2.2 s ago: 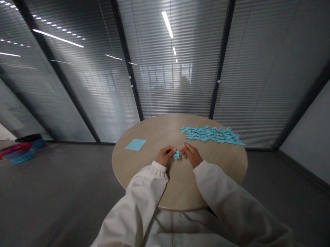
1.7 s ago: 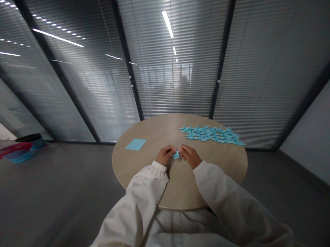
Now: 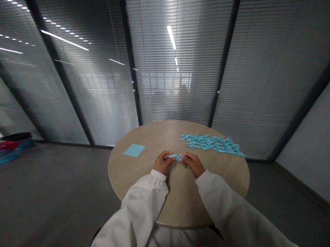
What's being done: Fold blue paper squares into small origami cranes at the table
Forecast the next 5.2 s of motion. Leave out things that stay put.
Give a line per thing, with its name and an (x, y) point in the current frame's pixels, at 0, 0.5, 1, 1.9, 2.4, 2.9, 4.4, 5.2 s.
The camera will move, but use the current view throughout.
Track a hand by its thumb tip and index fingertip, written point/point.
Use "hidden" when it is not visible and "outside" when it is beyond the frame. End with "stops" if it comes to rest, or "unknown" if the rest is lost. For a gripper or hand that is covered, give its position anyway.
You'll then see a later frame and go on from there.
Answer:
small blue origami crane: (178, 158) (179, 155) (177, 159) (178, 148) hidden hidden hidden hidden
left hand: (177, 158)/(173, 155) (174, 156)/(172, 154) (174, 158)/(172, 156) (169, 153)/(167, 150) (171, 157)/(169, 153) (172, 158)/(171, 154) (172, 162)/(172, 154) unknown
right hand: (181, 157)/(182, 161) (185, 155)/(185, 159) (179, 162)/(181, 164) (182, 145)/(183, 148) (187, 138)/(189, 135) (186, 138)/(188, 135) (182, 154)/(180, 150) unknown

